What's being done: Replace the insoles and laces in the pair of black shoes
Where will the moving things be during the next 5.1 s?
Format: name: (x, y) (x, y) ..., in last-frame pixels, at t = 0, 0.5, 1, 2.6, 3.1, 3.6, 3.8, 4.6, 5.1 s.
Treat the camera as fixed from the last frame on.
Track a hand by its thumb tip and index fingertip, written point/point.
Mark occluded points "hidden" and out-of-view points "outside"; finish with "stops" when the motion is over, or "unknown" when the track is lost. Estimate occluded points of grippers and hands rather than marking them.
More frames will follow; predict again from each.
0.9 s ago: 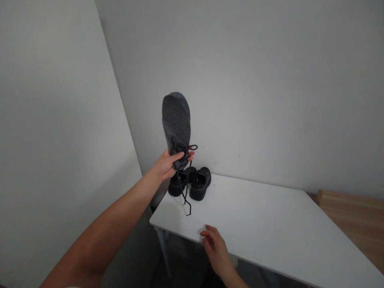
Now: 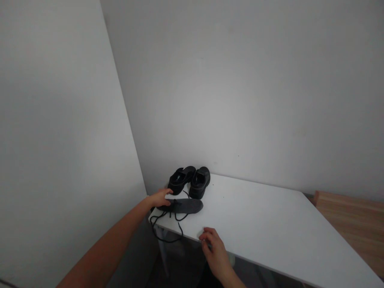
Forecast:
black shoelace: (168, 226) (173, 215) (163, 217) (173, 187) (207, 234) (212, 246) (220, 244) (219, 233) (243, 257)
left hand: (169, 205)/(173, 195) (159, 217)/(157, 214) (159, 207)/(156, 209) (178, 147)/(177, 151) (198, 192)/(199, 197) (166, 213)/(164, 209) (166, 213)/(164, 210) (159, 218)/(158, 211) (217, 259)/(217, 231)
right hand: (205, 241)/(200, 241) (204, 246)/(198, 244) (204, 252)/(198, 250) unknown

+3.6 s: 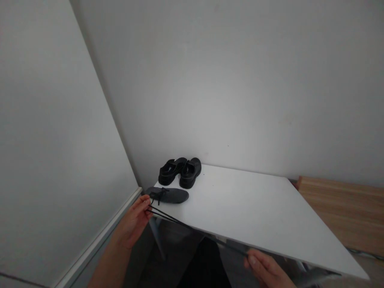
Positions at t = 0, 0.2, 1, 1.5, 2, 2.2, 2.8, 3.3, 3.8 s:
black shoelace: (195, 229) (204, 226) (203, 218) (221, 236) (213, 242) (214, 243) (214, 242) (213, 248) (217, 249)
left hand: (151, 202)/(149, 198) (152, 202)/(149, 199) (144, 206)/(145, 200) (194, 239)/(198, 215) (210, 242)/(218, 243) (213, 244)/(215, 249) (213, 243)/(216, 247) (212, 249)/(213, 259) (207, 252)/(209, 263)
right hand: (249, 256)/(245, 268) (261, 246)/(256, 250) (267, 227)/(267, 227) (227, 231)/(222, 225) (217, 243)/(220, 233) (218, 241)/(220, 232) (217, 246)/(214, 242) (214, 253)/(214, 258) (229, 241)/(225, 245)

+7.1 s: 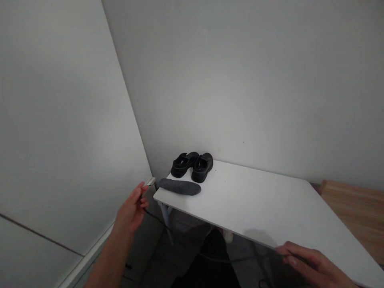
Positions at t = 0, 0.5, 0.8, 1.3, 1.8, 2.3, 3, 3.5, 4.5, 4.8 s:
black shoelace: (262, 270) (254, 263) (247, 256) (258, 273) (256, 268) (252, 259) (256, 248) (278, 235) (162, 176) (169, 182)
black shoelace: (207, 257) (225, 223) (226, 225) (228, 228) (238, 230) (243, 227) (247, 224) (239, 224) (162, 177) (172, 179)
left hand: (142, 190)/(144, 184) (221, 218)/(224, 225) (216, 212)/(218, 218) (209, 210)/(212, 214) (236, 228)/(244, 231) (232, 223)/(235, 226) (221, 230)/(222, 239) (180, 234)/(178, 246) (162, 169)/(165, 171) (175, 175)/(176, 179)
right hand: (289, 258)/(280, 249) (219, 226)/(217, 225) (233, 227)/(233, 227) (251, 235)/(244, 232) (236, 223)/(238, 220) (240, 223)/(236, 209) (269, 206)/(264, 208) (301, 195)/(303, 203) (196, 170)/(197, 168) (199, 174)/(198, 170)

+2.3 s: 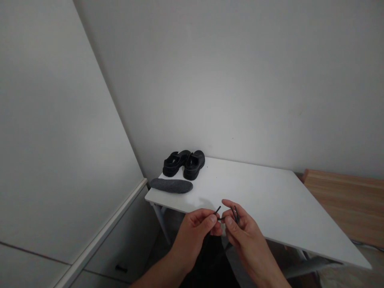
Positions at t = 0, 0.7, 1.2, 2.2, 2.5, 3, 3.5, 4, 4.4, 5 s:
black shoe: (194, 165) (194, 165) (194, 165) (190, 163) (192, 163) (214, 172) (230, 205) stops
black shoelace: (228, 247) (236, 237) (259, 223) (148, 176) (157, 181) (167, 180) stops
black shoelace: (223, 218) (227, 215) (220, 216) (147, 176) (159, 178) (169, 179) stops
left hand: (217, 216)/(220, 219) (208, 224)/(210, 232) (169, 232)/(168, 243) (152, 169)/(155, 171) (165, 175)/(166, 178) (163, 181)/(163, 174) (182, 189)/(182, 186) (197, 190)/(196, 185) (219, 189)/(221, 188) (218, 192)/(220, 191)
right hand: (224, 215)/(222, 203) (251, 197)/(247, 199) (280, 184)/(282, 191) (186, 168)/(187, 166) (190, 172)/(189, 168) (218, 185)/(217, 185) (238, 225)/(233, 225) (235, 211)/(236, 200) (241, 199)/(240, 193) (232, 190)/(228, 188)

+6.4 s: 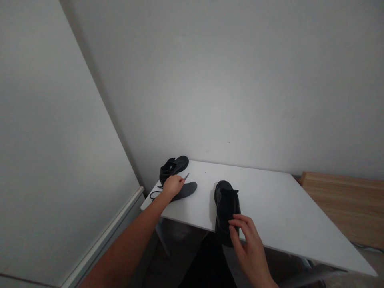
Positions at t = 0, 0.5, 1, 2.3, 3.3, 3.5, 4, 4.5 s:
black shoe: (227, 212) (227, 212) (227, 212) (227, 212) (227, 212) (227, 212) (229, 215) (231, 221)
gray insole: (183, 180) (183, 163) (224, 184) (237, 240) (233, 240) (245, 237) (277, 233) (275, 243)
gray insole: (182, 191) (191, 192) (185, 194) stops
left hand: (184, 181)/(184, 185) (183, 158)/(183, 159) (228, 184)/(230, 179) (216, 200)/(219, 200) (210, 200)/(213, 200) (212, 194)/(219, 194) (220, 200)/(220, 208) (228, 216)/(225, 222)
right hand: (233, 229)/(229, 225) (230, 232)/(227, 227) (225, 193)/(228, 182) (242, 272)/(241, 264) (238, 273)/(242, 266) (255, 263)/(254, 261) (281, 248)/(276, 252) (285, 250)/(288, 269)

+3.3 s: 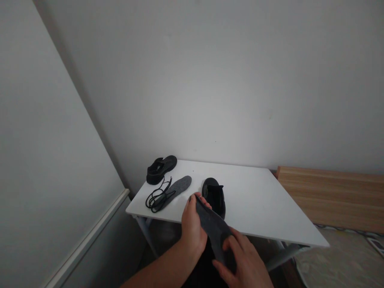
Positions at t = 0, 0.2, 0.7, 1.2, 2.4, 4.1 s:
black shoe: (214, 198) (214, 198) (213, 209) (215, 214) stops
gray insole: (215, 229) (225, 225) (251, 218) (251, 227) hidden hidden
left hand: (195, 195)/(198, 195) (197, 189)/(204, 189) (206, 195)/(206, 203) (213, 209)/(210, 216) (211, 215)/(212, 213) (211, 210)/(212, 211)
right hand: (220, 259)/(224, 252) (234, 248)/(234, 247) (255, 231)/(252, 236) (259, 232)/(260, 248) (215, 208)/(216, 210) (225, 225)/(220, 221)

